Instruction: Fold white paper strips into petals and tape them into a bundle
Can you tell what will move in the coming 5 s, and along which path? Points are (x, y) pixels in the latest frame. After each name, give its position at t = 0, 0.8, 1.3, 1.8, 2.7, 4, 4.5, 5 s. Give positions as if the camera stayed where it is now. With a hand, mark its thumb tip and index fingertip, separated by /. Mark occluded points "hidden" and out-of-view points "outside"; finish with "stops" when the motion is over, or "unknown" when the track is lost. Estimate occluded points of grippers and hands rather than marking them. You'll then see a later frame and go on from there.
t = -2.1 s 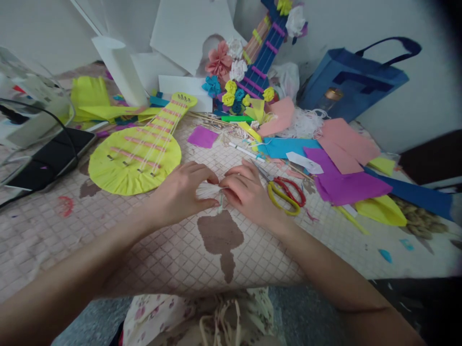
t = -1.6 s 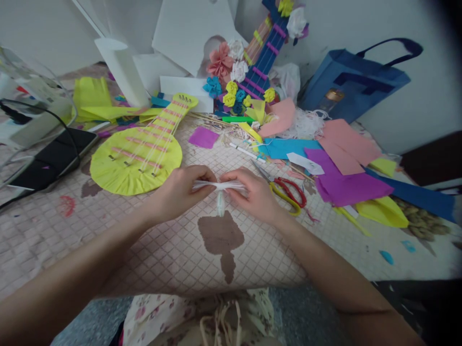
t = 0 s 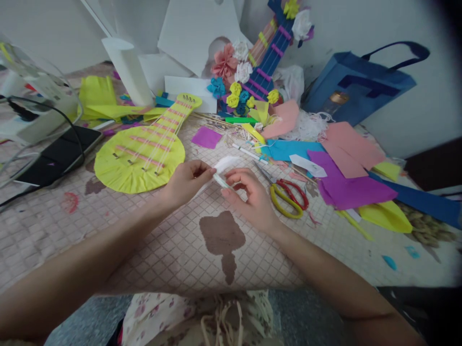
bundle of folded white paper strips: (222, 165) (212, 177) (213, 180) (214, 194) (211, 199) (210, 201) (209, 205) (206, 210)
small roll of tape: (222, 181) (224, 183) (215, 191) (224, 200) (227, 206) (225, 208) (226, 213) (229, 218)
left hand: (218, 171)/(213, 178) (215, 169)/(213, 177) (220, 172)/(217, 183) (228, 181)/(223, 191) (230, 186)/(224, 195) unknown
right hand: (224, 191)/(228, 189) (226, 186)/(234, 196) (236, 186)/(240, 183) (230, 189)/(227, 191) (233, 191)/(227, 188) (231, 199)/(223, 193) (236, 198)/(228, 200) (238, 203)/(229, 208)

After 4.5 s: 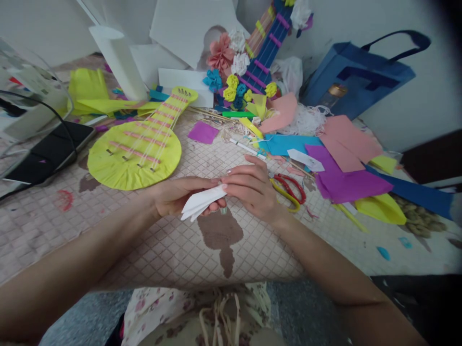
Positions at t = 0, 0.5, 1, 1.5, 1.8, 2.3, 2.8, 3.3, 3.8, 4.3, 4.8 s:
bundle of folded white paper strips: (206, 200) (202, 205) (219, 189) (219, 188) (224, 186) (223, 167) (212, 167) (208, 177) (208, 178) (212, 173) (213, 177)
small roll of tape: (223, 208) (226, 213) (220, 206) (215, 201) (215, 201) (214, 192) (228, 185) (226, 184) (228, 184) (220, 188) (220, 188)
right hand: (233, 192)/(225, 195) (234, 198)/(225, 202) (222, 190)/(220, 184) (228, 187)/(223, 176) (228, 186)/(225, 170) (217, 187)/(216, 188) (228, 187)/(228, 190) (230, 186)/(226, 191) (221, 189)/(226, 187) (221, 187)/(225, 177) (217, 192)/(216, 184)

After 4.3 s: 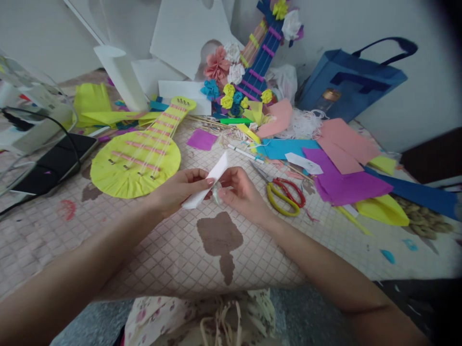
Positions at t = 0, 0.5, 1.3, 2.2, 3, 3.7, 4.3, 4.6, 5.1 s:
bundle of folded white paper strips: (209, 180) (211, 184) (218, 186) (221, 176) (215, 174) (216, 155) (216, 158) (217, 159) (224, 167)
small roll of tape: (218, 194) (219, 193) (218, 197) (219, 195) (212, 192) (208, 176) (206, 179) (207, 182) (210, 186)
scissors with red and yellow handles: (280, 192) (280, 192) (280, 192) (280, 192) (280, 192) (284, 191) (273, 192) (269, 190) (264, 192)
left hand: (218, 181)/(212, 184) (218, 186)/(211, 191) (221, 188)/(212, 187) (219, 187)/(213, 184) (210, 186)/(207, 181) (211, 167)/(207, 165) (209, 168)/(206, 166) (211, 170)/(208, 168) (216, 175)/(213, 174)
right hand: (218, 193)/(222, 182) (215, 198)/(214, 190) (215, 197)/(214, 187) (214, 199)/(216, 187) (250, 183)/(254, 179) (282, 199)/(281, 191) (266, 209)/(262, 179) (265, 198)/(261, 177) (261, 198)/(258, 180)

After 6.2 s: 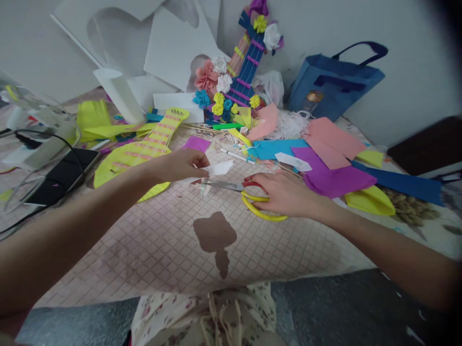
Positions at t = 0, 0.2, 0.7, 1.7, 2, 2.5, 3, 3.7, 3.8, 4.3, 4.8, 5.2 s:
bundle of folded white paper strips: (216, 170) (216, 172) (215, 172) (211, 169) (210, 168) (207, 169) (199, 172) (195, 167) (196, 167) (203, 164) (197, 161) (195, 162)
small roll of tape: (205, 189) (204, 189) (204, 188) (204, 189) (202, 189) (200, 190) (205, 186) (213, 177) stops
scissors with red and yellow handles: (251, 193) (252, 193) (250, 191) (249, 190) (265, 190) (271, 190) stops
left hand: (211, 178)/(206, 177) (210, 179)/(206, 178) (208, 180)/(206, 178) (209, 178)/(206, 177) (208, 178)/(205, 176) (207, 182)/(205, 178) (208, 176)/(204, 175) (201, 169)/(200, 170) (201, 168)/(200, 170) (212, 182)/(202, 167) (209, 177)/(202, 170) (211, 177)/(203, 177)
right hand: (252, 200)/(247, 184) (252, 200)/(249, 184) (251, 199)/(248, 185) (251, 197)/(250, 183) (264, 195)/(265, 183) (235, 193)/(233, 181) (203, 193)/(207, 178) (212, 186)/(214, 171) stops

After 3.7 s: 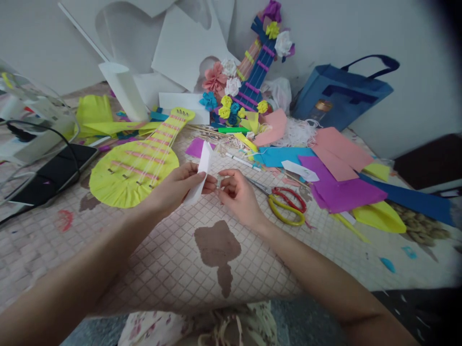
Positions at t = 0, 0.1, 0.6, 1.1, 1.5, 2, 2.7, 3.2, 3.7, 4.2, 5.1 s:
bundle of folded white paper strips: (201, 171) (202, 171) (209, 169) (204, 165) (202, 167) (197, 180) (200, 167) (202, 167) (201, 168) (200, 168) (208, 189)
small roll of tape: (219, 183) (220, 183) (219, 182) (220, 183) (219, 184) (224, 180) (217, 187) (218, 186) (219, 185) (219, 187) (272, 155)
left hand: (207, 174)/(206, 175) (207, 173)/(206, 175) (218, 189)/(209, 172) (215, 183)/(209, 175) (217, 184)/(208, 183) (214, 180)/(209, 181) (216, 187)/(209, 177) (216, 184)/(209, 183) (217, 185)/(209, 179) (219, 183)/(209, 182) (210, 186)/(219, 187)
right hand: (218, 193)/(220, 177) (217, 193)/(220, 177) (218, 191)/(220, 176) (218, 191)/(221, 176) (219, 192)/(220, 176) (222, 189)/(226, 174) (218, 196)/(220, 177) (220, 194)/(220, 177) (219, 193)/(221, 178) (218, 195)/(218, 177) (277, 162)/(270, 151)

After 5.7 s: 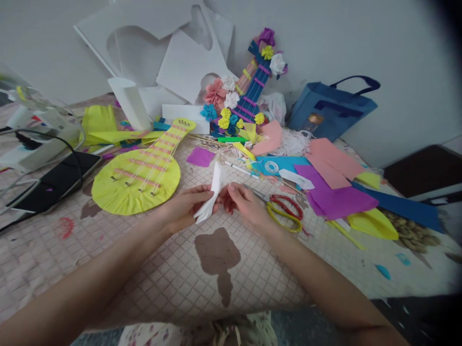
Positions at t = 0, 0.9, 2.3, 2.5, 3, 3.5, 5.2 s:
bundle of folded white paper strips: (213, 193) (218, 194) (221, 201) (223, 197) (220, 202) (220, 202) (212, 195)
scissors with red and yellow handles: (279, 210) (279, 210) (279, 210) (279, 210) (279, 210) (279, 210) (292, 188)
left hand: (217, 195)/(218, 192) (221, 198)/(219, 198) (222, 195)/(226, 204) (222, 195)/(223, 204) (224, 196)/(219, 206) (226, 202)/(223, 210) (218, 190)/(216, 200)
right hand: (229, 186)/(222, 200) (223, 197)/(226, 202) (226, 196)/(227, 200) (226, 193)/(232, 200) (229, 190)/(232, 202) (228, 190)/(230, 202) (294, 186)/(287, 190)

